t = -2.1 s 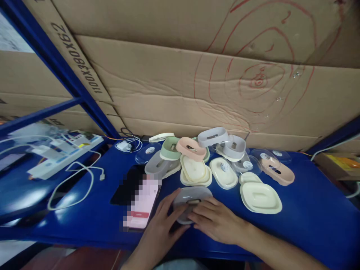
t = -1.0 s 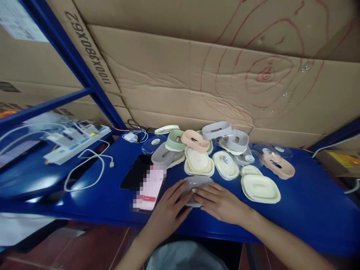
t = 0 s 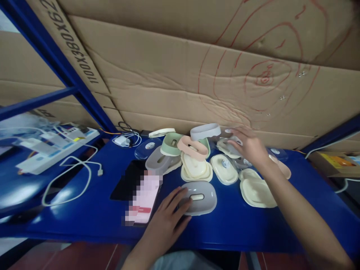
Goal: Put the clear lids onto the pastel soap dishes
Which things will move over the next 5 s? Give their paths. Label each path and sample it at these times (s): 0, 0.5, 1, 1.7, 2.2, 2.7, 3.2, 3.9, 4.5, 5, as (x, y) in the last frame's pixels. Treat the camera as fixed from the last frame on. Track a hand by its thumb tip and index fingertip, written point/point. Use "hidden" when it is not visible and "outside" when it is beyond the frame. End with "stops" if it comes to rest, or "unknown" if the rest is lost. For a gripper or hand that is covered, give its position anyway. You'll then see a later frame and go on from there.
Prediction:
gray soap dish: (198, 198) (203, 204) (201, 207) (306, 204) (304, 200) stops
clear lid with sticker: (233, 139) (204, 201) (203, 204) (307, 201) (306, 198) stops
cream soap dish base: (258, 193) (258, 193) (258, 193) (258, 193) (214, 206) (199, 211) (196, 208) (201, 226) hidden hidden
pink soap dish: (192, 147) (192, 147) (192, 147) (192, 147) (192, 147) (192, 147) (192, 147) (202, 206) (200, 211) (200, 209)
left hand: (186, 213)/(194, 202) (188, 223)/(190, 197) (190, 224)/(192, 201) (196, 224)/(203, 212) (200, 234)/(210, 217) (193, 226)/(196, 220) (189, 223)/(194, 220) (193, 226)/(198, 214) (193, 225)/(196, 220) (192, 224)/(196, 219)
right hand: (229, 140)/(229, 131) (212, 222)/(207, 205) (215, 224)/(206, 210) (300, 208)/(322, 199) (217, 240)/(204, 225) (229, 189)/(228, 176) (199, 169)/(195, 157) (219, 234)/(207, 223) (235, 190)/(227, 177) (248, 176)/(251, 158)

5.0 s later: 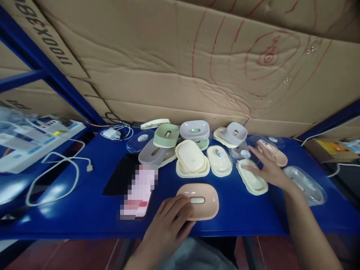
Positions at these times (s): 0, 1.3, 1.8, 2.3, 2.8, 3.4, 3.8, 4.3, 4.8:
pink soap dish: (198, 202) (198, 202) (203, 203) (343, 190) (321, 182) stops
clear lid with sticker: (245, 154) (198, 198) (204, 201) (344, 187) (322, 180) stops
cream soap dish base: (252, 178) (252, 178) (252, 178) (252, 178) (252, 178) (252, 178) (252, 178) (239, 202) (206, 208)
gray soap dish: (238, 152) (238, 152) (238, 152) (238, 152) (238, 152) (240, 150) (240, 153) (243, 162) (252, 180)
left hand: (191, 216)/(194, 211) (188, 219)/(190, 206) (181, 218)/(186, 203) (184, 213)/(190, 200) (187, 213)/(193, 202) (188, 213)/(193, 205) (188, 213)/(193, 206) (252, 257)/(257, 232) (195, 230)/(195, 221)
right hand: (246, 166)/(249, 148) (205, 218)/(206, 195) (212, 220)/(212, 198) (334, 194)/outside (343, 193)/(356, 182) (235, 161)/(235, 151) (239, 163)/(237, 157) (240, 177)/(241, 166) (253, 196)/(252, 184)

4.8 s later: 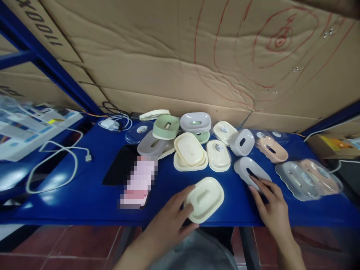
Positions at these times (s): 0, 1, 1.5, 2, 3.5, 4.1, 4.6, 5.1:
gray soap dish: (251, 173) (196, 191) (197, 190) (197, 193) hidden (331, 201) (329, 193) (329, 193)
clear lid with sticker: (260, 137) (260, 137) (264, 137) (265, 145) hidden (334, 198) (331, 191) (331, 191)
gray soap dish: (242, 143) (242, 143) (242, 143) (242, 143) (242, 143) (242, 143) (242, 143) (248, 163)
left hand: (194, 219)/(194, 211) (183, 207)/(189, 200) (183, 205)/(189, 198) (186, 207)/(185, 194) (183, 206)/(187, 191) (184, 204)/(188, 194) (184, 204)/(189, 194) (187, 199)/(192, 183)
right hand: (251, 188)/(251, 177) (257, 158)/(252, 145) (255, 139)/(259, 133) (271, 157)/(272, 143) unknown

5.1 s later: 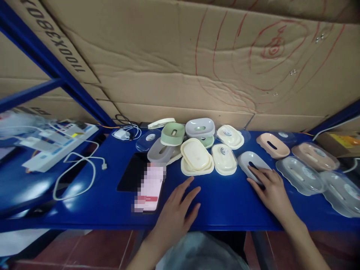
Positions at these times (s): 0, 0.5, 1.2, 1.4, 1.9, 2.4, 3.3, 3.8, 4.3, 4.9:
cream soap dish base: (196, 154) (195, 154) (207, 187) (196, 198) (214, 230) hidden hidden hidden hidden hidden
gray soap dish: (253, 166) (252, 171) (254, 170) (255, 170) (216, 188) (211, 199) (210, 203) (210, 209) (213, 210) (224, 216)
clear lid with sticker: (223, 154) (223, 154) (223, 154) (223, 154) (223, 154) (223, 154) (228, 172) (209, 200) (212, 204) (225, 209)
left hand: (195, 202)/(200, 187) (200, 174)/(202, 173) (189, 192)/(192, 193) (185, 203)/(176, 184) (207, 234)/(215, 220) (200, 225)/(204, 209) (197, 214)/(200, 198) (196, 213)/(196, 191) (199, 219)/(199, 193) (198, 216)/(200, 193)
right hand: (248, 181)/(248, 168) (249, 185)/(247, 173) (252, 184)/(248, 173) (255, 188)/(251, 175) (218, 210)/(212, 198) (218, 226)/(210, 216) (226, 189)/(228, 174) (223, 219)/(210, 209) (220, 223)/(210, 212) (231, 229)/(221, 216)

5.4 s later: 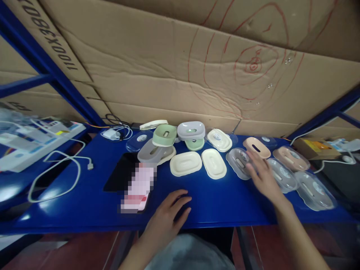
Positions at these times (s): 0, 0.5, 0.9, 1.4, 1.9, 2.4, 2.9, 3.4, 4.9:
cream soap dish base: (186, 164) (186, 164) (186, 163) (187, 196) hidden hidden hidden hidden hidden
pink soap dish: (257, 148) (254, 139) (220, 147) (186, 182) (187, 181) (187, 186) (190, 188) (189, 188) (250, 142)
clear lid with sticker: (219, 138) (219, 138) (219, 138) (219, 138) (218, 138) (222, 138) (191, 184) (192, 184) (252, 140)
left hand: (186, 208)/(192, 198) (187, 208)/(192, 201) (183, 187)/(187, 173) (176, 197)/(182, 186) (177, 197)/(184, 187) (180, 200)/(185, 190) (178, 199)/(176, 181) (179, 200)/(179, 181) (180, 201)/(184, 189)
right hand: (248, 165)/(245, 152) (256, 144)/(258, 144) (222, 159)/(223, 157) (193, 196)/(188, 191) (214, 151)/(214, 140) (218, 148)/(220, 137) (199, 201)/(190, 182) (198, 203)/(192, 183) (249, 146)/(257, 139)

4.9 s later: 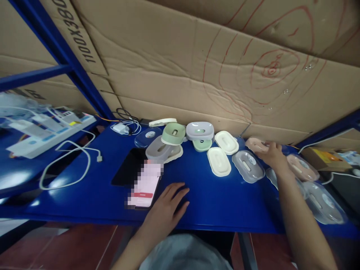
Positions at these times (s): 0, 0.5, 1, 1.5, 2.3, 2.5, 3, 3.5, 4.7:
cream soap dish base: (219, 161) (214, 157) (190, 184) (192, 183) hidden hidden hidden hidden hidden
green soap dish: (202, 145) (202, 145) (203, 146) (200, 159) (197, 187) (196, 188) (195, 189) (197, 190) (186, 170)
clear lid with sticker: hidden hidden hidden (202, 134) (202, 134) (202, 134) (203, 135) (197, 182) (187, 165)
gray soap dish: (200, 130) (200, 130) (200, 130) (200, 130) (200, 130) (200, 130) (200, 130) (200, 130) (212, 159)
left hand: (185, 200)/(190, 189) (185, 201)/(190, 188) (186, 203)/(193, 196) (184, 202)/(191, 186) (186, 200)/(192, 187) (186, 200)/(192, 187) (186, 201)/(191, 188) (189, 204)/(183, 177) (182, 181)/(184, 167)
right hand: (256, 151)/(265, 144) (207, 173)/(204, 162) (203, 157)/(203, 143) (211, 172)/(205, 162) (223, 154)/(218, 145) (219, 140)/(220, 130) (207, 140)/(204, 131) (208, 202)/(206, 184) (214, 173)/(210, 167)

